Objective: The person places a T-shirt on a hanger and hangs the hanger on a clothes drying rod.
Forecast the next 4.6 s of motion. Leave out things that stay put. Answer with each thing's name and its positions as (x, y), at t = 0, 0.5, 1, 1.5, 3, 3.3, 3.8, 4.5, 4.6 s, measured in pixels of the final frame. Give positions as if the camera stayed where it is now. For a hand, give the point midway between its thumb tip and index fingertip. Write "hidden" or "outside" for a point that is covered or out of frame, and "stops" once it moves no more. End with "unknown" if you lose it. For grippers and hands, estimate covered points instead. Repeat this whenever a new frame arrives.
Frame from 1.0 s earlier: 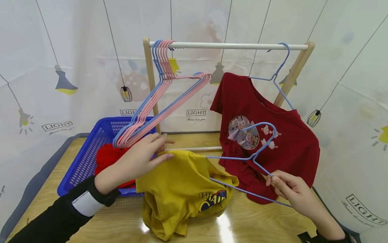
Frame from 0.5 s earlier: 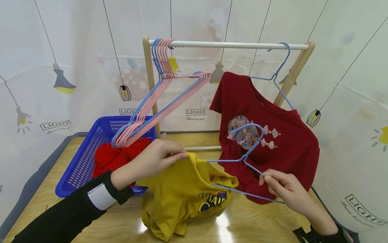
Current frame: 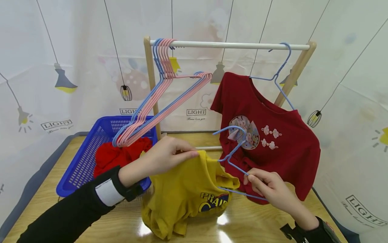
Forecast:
yellow printed T-shirt: (183, 191) (181, 191) (178, 190) (176, 186) (171, 182) (173, 182) (177, 186) (178, 189) (178, 189)
blue clothes hanger: (228, 161) (214, 160) (212, 157) (204, 149) (157, 138) (157, 138) (167, 145) (176, 149) (173, 149)
left hand: (197, 155) (198, 155) (181, 158) (179, 151) (142, 149) (140, 149) (149, 152) (155, 156) (154, 155)
right hand: (246, 178) (232, 175) (228, 171) (249, 156) (239, 158) (246, 155) (240, 153) (223, 152) (223, 150)

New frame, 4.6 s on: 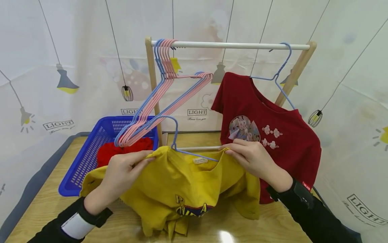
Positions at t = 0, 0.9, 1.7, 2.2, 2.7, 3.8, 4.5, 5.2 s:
blue clothes hanger: (175, 148) (184, 148) (195, 150) (199, 151) (205, 149) (218, 141) (222, 140) (214, 145)
left hand: (155, 155) (163, 153) (174, 156) (171, 160) (154, 160) (126, 163) (105, 170) (145, 161)
right hand: (224, 150) (222, 149) (211, 155) (216, 156) (220, 154) (230, 148) (235, 148) (228, 151)

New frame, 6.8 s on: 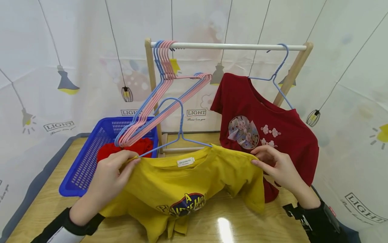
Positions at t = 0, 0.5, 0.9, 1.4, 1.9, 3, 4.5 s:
yellow printed T-shirt: (184, 188) (186, 187) (185, 188) (187, 191) (190, 193) (212, 177) (245, 144)
blue clothes hanger: (181, 138) (180, 138) (185, 140) (196, 143) (209, 144) (252, 128) (290, 87)
left hand: (143, 158) (144, 157) (146, 158) (154, 157) (164, 155) (161, 149) (172, 172)
right hand: (250, 156) (260, 156) (259, 160) (241, 162) (246, 159) (285, 153) (307, 128)

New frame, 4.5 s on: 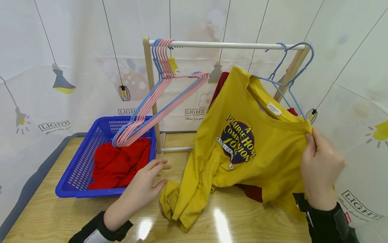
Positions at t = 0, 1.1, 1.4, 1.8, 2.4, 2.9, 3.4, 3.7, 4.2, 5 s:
yellow printed T-shirt: (246, 143) (242, 124) (235, 124) (232, 129) (233, 133) (241, 132) stops
blue clothes hanger: (289, 86) (278, 57) (262, 59) (255, 68) (252, 78) stops
pink clothes hanger: hidden hidden hidden hidden hidden hidden hidden (169, 84) (171, 86) (196, 87)
left hand: (171, 171) (170, 172) (169, 172) (168, 173) (164, 174) (146, 177) (130, 179) (129, 179) (122, 181) (122, 175)
right hand: (305, 127) (290, 98) (276, 96) (268, 101) (267, 108) (244, 107) (185, 105) (158, 103) (155, 104) (186, 104)

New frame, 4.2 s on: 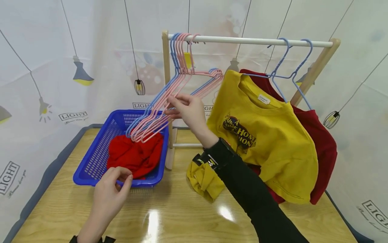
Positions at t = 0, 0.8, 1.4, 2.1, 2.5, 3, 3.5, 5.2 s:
pink clothes hanger: (187, 82) (213, 83) (225, 91) (234, 132) (240, 154) (235, 163) (231, 166) (241, 165)
left hand: (136, 174) (135, 168) (131, 160) (125, 160) (123, 146) (138, 134) (147, 134) (140, 135)
right hand: (170, 100) (202, 101) (219, 103) (229, 141) (239, 162) (238, 176) (236, 180) (244, 179)

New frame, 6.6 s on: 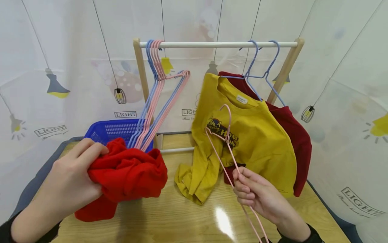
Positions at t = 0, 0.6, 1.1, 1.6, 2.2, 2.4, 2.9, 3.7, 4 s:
pink clothes hanger: (233, 161) (238, 161) (242, 161) (247, 162) (244, 160) (243, 159) (243, 160) (237, 155) (236, 155)
bright red shirt: (125, 175) (172, 200) (191, 215) (204, 192) (186, 179) (184, 179) (185, 183) (186, 183) (188, 184)
left hand: (111, 165) (159, 179) (187, 209) (188, 165) (170, 150) (170, 151) (175, 156) (172, 176) (180, 175)
right hand: (237, 174) (242, 174) (245, 175) (249, 174) (247, 173) (246, 173) (245, 173) (239, 171) (238, 171)

